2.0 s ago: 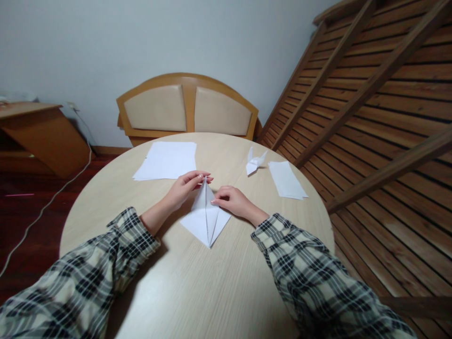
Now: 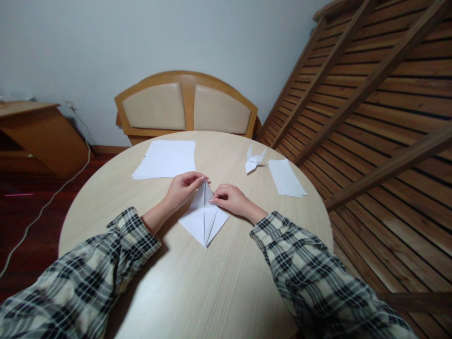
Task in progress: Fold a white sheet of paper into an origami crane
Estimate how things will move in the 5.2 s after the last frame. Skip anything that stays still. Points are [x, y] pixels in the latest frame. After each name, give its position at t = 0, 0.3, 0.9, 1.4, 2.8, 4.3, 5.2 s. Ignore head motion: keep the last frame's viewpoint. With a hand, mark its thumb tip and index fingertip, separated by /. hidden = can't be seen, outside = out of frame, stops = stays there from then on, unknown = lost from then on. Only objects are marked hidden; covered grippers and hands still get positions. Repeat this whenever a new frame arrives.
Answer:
partly folded white origami paper: [204, 216] [203, 218] [207, 221] [210, 221] [210, 222] [214, 217] [213, 214]
left hand: [206, 178]/[207, 181] [204, 177]/[206, 181] [205, 176]/[207, 182] [213, 184]/[210, 186] [212, 181]/[212, 186] [211, 188]/[204, 199] [213, 197]/[208, 203]
right hand: [210, 201]/[215, 205] [207, 201]/[212, 204] [206, 190]/[210, 200] [210, 190]/[214, 200] [209, 191]/[211, 200] [213, 187]/[215, 197] [216, 184]/[216, 193]

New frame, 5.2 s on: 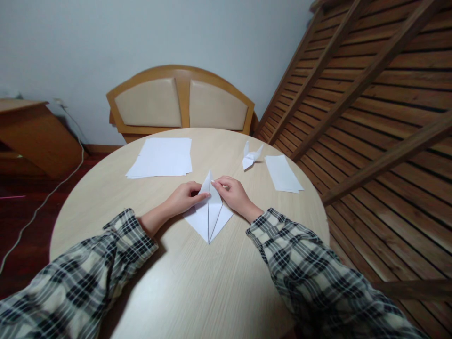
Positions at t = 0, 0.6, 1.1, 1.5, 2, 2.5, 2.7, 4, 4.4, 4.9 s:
right hand: [212, 182]/[213, 191] [210, 183]/[210, 189] [210, 182]/[209, 188] [211, 181]/[210, 187] [211, 181]/[210, 184] [213, 176]/[213, 183] [213, 175]/[214, 182] [209, 179]/[209, 187] [209, 178]/[209, 184] [211, 178]/[209, 181]

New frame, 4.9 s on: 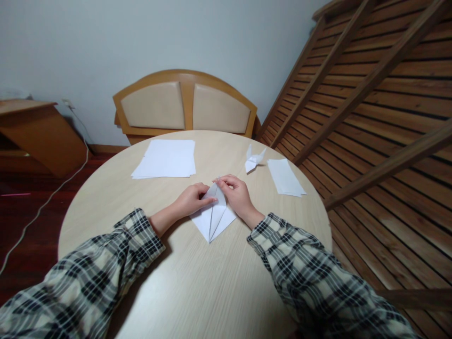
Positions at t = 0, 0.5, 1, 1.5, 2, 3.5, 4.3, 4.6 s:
partly folded white origami paper: [213, 213] [214, 209] [213, 205] [212, 204] [211, 202] [214, 203] stops
left hand: [217, 200]/[209, 203] [215, 196]/[210, 200] [212, 190]/[208, 195] [211, 189]/[208, 194] [211, 187]/[204, 193] [206, 198]/[202, 199] [196, 199]/[211, 200] [202, 199]/[210, 201]
right hand: [215, 180]/[213, 184] [217, 182]/[218, 186] [215, 186]/[216, 191] [216, 188]/[216, 192] [216, 191]/[218, 193] [219, 196]/[221, 197] [228, 198]/[215, 200] [223, 198]/[216, 200]

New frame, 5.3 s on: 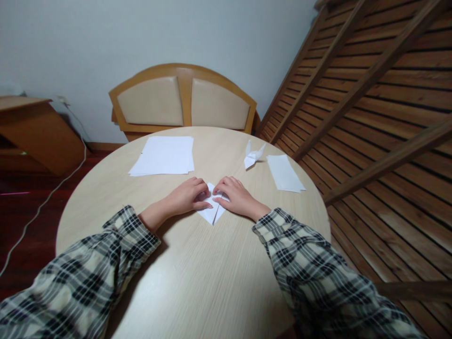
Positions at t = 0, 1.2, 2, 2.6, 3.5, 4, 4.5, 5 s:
left hand: [213, 206]/[206, 198] [208, 190]/[203, 188] [200, 188]/[204, 189] [196, 190]/[207, 192] [204, 191]/[199, 195] [201, 190]/[197, 192] [200, 190]/[203, 185] [203, 189]/[209, 186]
right hand: [214, 198]/[213, 195] [213, 193]/[217, 196] [222, 189]/[221, 189] [225, 197]/[213, 195] [219, 191]/[216, 195] [218, 189]/[220, 192] [218, 187]/[222, 189] [219, 189]/[215, 187]

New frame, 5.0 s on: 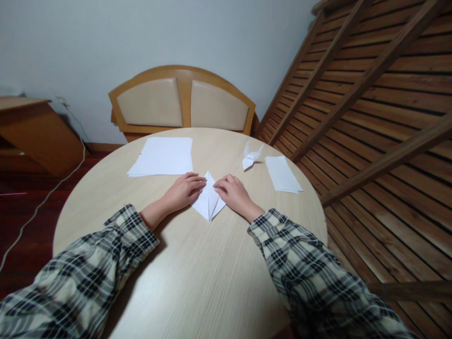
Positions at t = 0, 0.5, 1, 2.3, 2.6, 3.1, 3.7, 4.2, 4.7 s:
partly folded white origami paper: [209, 198] [210, 199] [209, 199] [209, 197] [209, 197] [210, 194] [212, 184] [217, 176] [213, 169]
left hand: [201, 190]/[208, 186] [206, 187]/[207, 186] [205, 188]/[206, 185] [201, 188]/[206, 184] [204, 187]/[204, 180] [205, 186]/[202, 189] [203, 178]/[200, 186] [209, 180]/[207, 170] [211, 189]/[216, 169]
right hand: [217, 189]/[214, 188] [211, 188]/[214, 186] [211, 187]/[215, 185] [221, 183]/[219, 188] [214, 190]/[219, 188] [217, 182]/[219, 184] [220, 175]/[223, 176] [226, 170]/[229, 180] [220, 174]/[213, 175]

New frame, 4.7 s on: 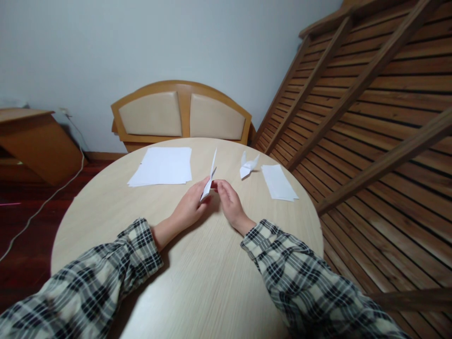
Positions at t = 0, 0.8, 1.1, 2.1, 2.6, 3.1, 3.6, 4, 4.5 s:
partly folded white origami paper: [210, 180] [214, 187] [216, 187] [211, 202] [205, 206] [208, 202] [205, 199] [205, 201] [206, 208]
left hand: [208, 199]/[213, 180] [215, 201]/[217, 202] [218, 205]/[213, 214] [206, 197]/[202, 204] [203, 191]/[201, 200] [202, 192]/[197, 201] [197, 189]/[194, 198] [198, 190]/[196, 198] [198, 198]/[202, 195]
right hand: [218, 185]/[210, 186] [222, 180]/[222, 186] [226, 178]/[228, 188] [215, 188]/[218, 197] [210, 194]/[216, 203] [212, 191]/[217, 200] [222, 207]/[215, 186] [224, 208]/[215, 201] [220, 210]/[215, 208]

